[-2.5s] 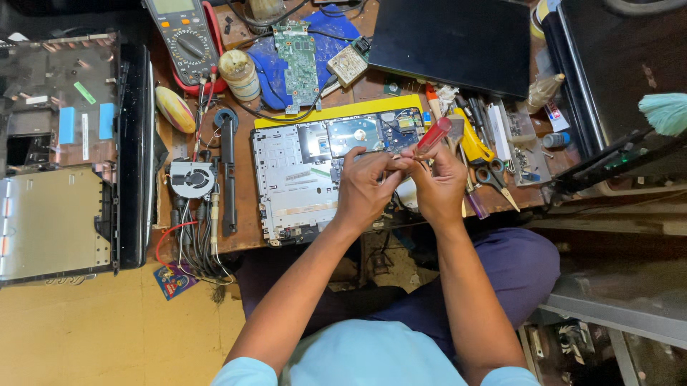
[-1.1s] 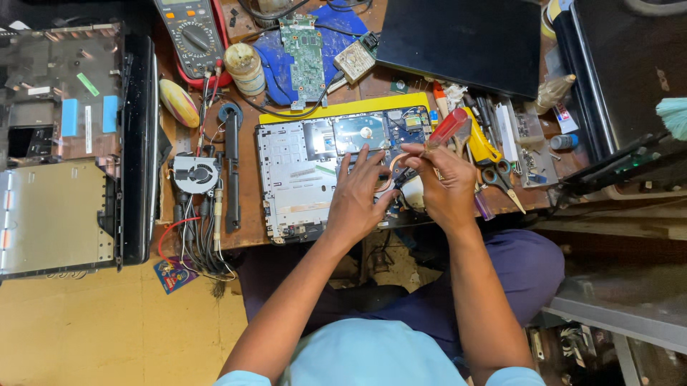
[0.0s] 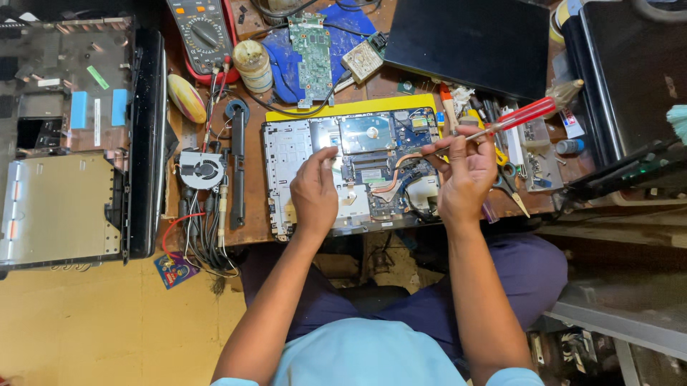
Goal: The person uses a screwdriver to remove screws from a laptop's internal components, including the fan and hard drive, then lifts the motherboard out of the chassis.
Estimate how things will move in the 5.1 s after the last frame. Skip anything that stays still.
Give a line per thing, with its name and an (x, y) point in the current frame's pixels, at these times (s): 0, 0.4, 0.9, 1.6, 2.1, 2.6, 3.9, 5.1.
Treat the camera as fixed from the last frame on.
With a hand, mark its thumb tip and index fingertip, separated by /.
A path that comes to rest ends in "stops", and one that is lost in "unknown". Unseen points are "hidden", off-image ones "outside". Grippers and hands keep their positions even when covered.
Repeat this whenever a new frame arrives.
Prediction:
red-handled screwdriver: (492, 129) (470, 140) (464, 137) (376, 159) (377, 163) (374, 165) (431, 155) (427, 164)
left hand: (323, 164)/(333, 148) (333, 169)/(342, 157) (358, 185)/(344, 184) (339, 186)/(342, 188) (339, 188)/(344, 190) (341, 188)/(344, 192) (347, 196)/(357, 185) (397, 196)/(384, 182)
right hand: (462, 137)/(462, 131) (464, 141)/(457, 135) (455, 145)/(446, 141) (372, 173)/(364, 177) (373, 181)/(367, 185) (369, 185)/(363, 185) (425, 162)/(414, 167) (422, 172)/(417, 183)

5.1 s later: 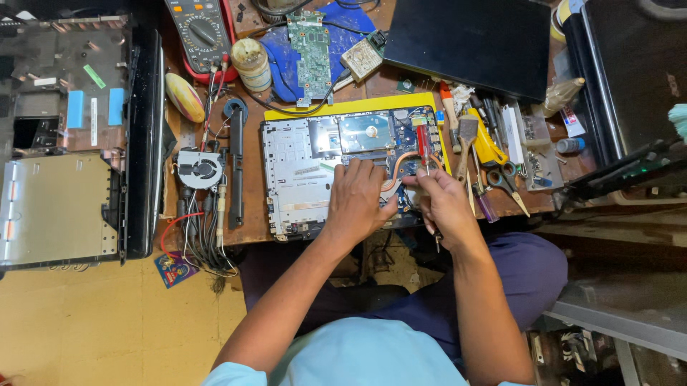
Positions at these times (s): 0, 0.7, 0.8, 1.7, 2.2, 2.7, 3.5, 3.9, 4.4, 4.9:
red-handled screwdriver: (426, 164) (362, 150) (319, 149) (425, 113) (449, 136) (446, 137) (430, 61) (426, 65) (417, 66) (404, 70)
copper heat pipe heatsink: (399, 161) (310, 127) (261, 133) (196, 141) stops
left hand: (395, 196)/(383, 182) (326, 174)/(310, 168) (285, 176)/(269, 173) (287, 173)/(284, 164) (335, 169)/(334, 161) (334, 169)/(335, 160) (386, 123)/(383, 105) stops
right hand: (420, 173)/(416, 184) (351, 165)/(353, 167) (310, 165)/(311, 170) (425, 123)/(413, 128) (444, 146)/(435, 150) (442, 146)/(433, 152) (415, 68)/(414, 70) (415, 72)/(412, 70) (404, 74)/(407, 72) (392, 75)/(399, 80)

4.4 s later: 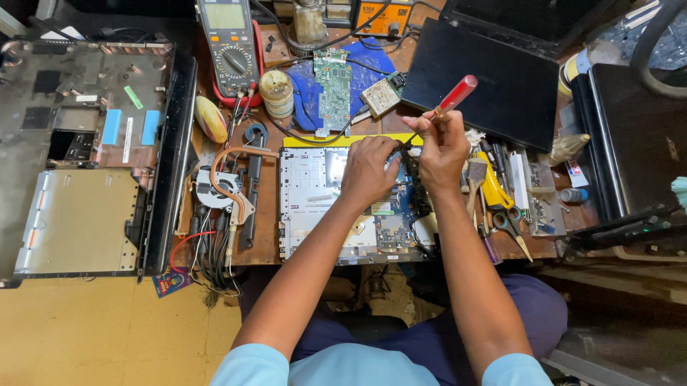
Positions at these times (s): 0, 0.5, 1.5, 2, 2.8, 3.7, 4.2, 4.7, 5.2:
red-handled screwdriver: (436, 113) (423, 115) (425, 104) (434, 110) (440, 107) (430, 106) (428, 107) (429, 104) (460, 101)
left hand: (399, 160)/(400, 145) (397, 160)/(398, 141) (396, 159)/(395, 140) (362, 152)/(369, 138) (347, 160)/(360, 138) (351, 157)/(361, 141) (350, 157)/(361, 140) (350, 157)/(361, 140) (356, 153)/(363, 141)
right hand: (423, 119)/(426, 117) (412, 118)/(418, 123) (439, 88)/(435, 66) (424, 113)/(430, 93) (423, 117)/(422, 116) (404, 122)/(407, 117) (411, 123)/(406, 118) (409, 120)/(407, 115) (432, 116)/(423, 107)

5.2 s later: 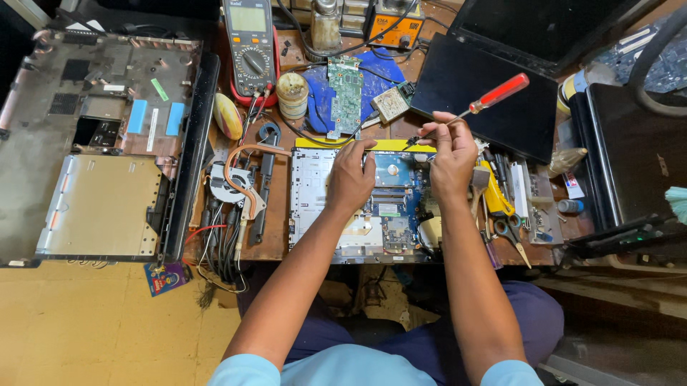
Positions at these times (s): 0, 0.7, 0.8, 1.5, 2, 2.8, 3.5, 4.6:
red-handled screwdriver: (470, 109) (462, 124) (456, 124) (419, 115) (398, 113) (392, 108) (384, 106) (386, 108)
left hand: (368, 156)/(375, 144) (373, 148)/(373, 153) (380, 150)/(376, 154) (350, 151)/(360, 140) (359, 150)/(364, 133) (376, 137)/(381, 124) (352, 143)/(360, 131) (348, 151)/(358, 134)
right hand: (443, 123)/(435, 114) (433, 132)/(432, 121) (429, 131)/(428, 121) (399, 126)/(395, 123) (381, 126)/(379, 124) (406, 84)/(393, 111) (374, 120)/(366, 117) (375, 122)/(369, 116)

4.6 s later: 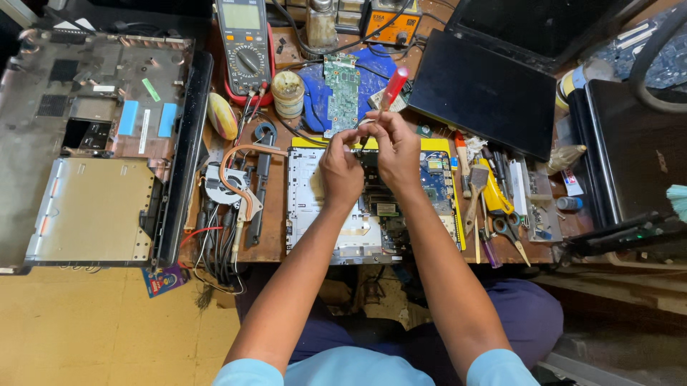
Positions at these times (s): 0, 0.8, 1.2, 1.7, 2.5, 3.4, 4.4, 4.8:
red-handled screwdriver: (383, 107) (385, 106) (406, 110) (465, 137) (420, 156) (415, 153) (263, 130) (194, 72)
blue-labelled hard drive in bracket: (372, 167) (372, 167) (372, 167) (372, 167) (372, 167) (386, 170) (234, 181) (141, 153)
left hand: (345, 151)/(355, 134) (345, 151)/(356, 134) (350, 145)/(358, 135) (371, 144)/(369, 152) (377, 176)/(362, 173) (368, 175)/(361, 171) (249, 211)/(212, 198) (176, 197)/(64, 189)
right hand: (372, 122)/(366, 116) (361, 127)/(362, 118) (380, 125)/(373, 114) (434, 137)/(429, 126) (417, 177)/(413, 169) (402, 178)/(408, 172) (267, 166)/(261, 148) (201, 126)/(191, 102)

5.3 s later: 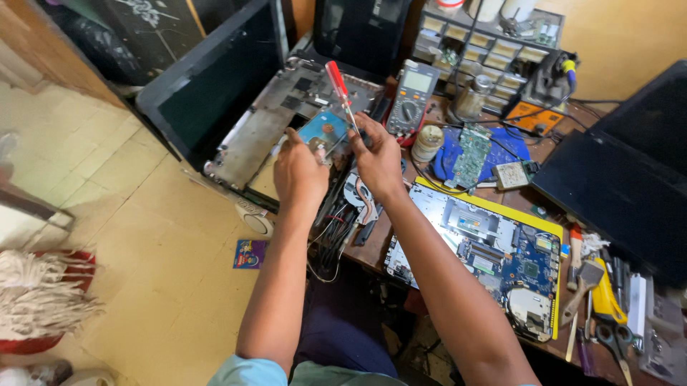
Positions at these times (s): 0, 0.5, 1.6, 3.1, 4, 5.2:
red-handled screwdriver: (348, 105) (544, 200) (592, 260) (577, 250) stops
left hand: (321, 156)/(289, 135) (425, 198)/(430, 185) (443, 222)/(444, 217) (521, 260)/(524, 250) (522, 250)/(526, 246) (525, 251)/(528, 249)
right hand: (350, 132)/(348, 116) (535, 215)/(529, 205) (580, 273)/(575, 263) (562, 264)/(560, 257) (558, 263)/(556, 255) (556, 262)/(554, 254)

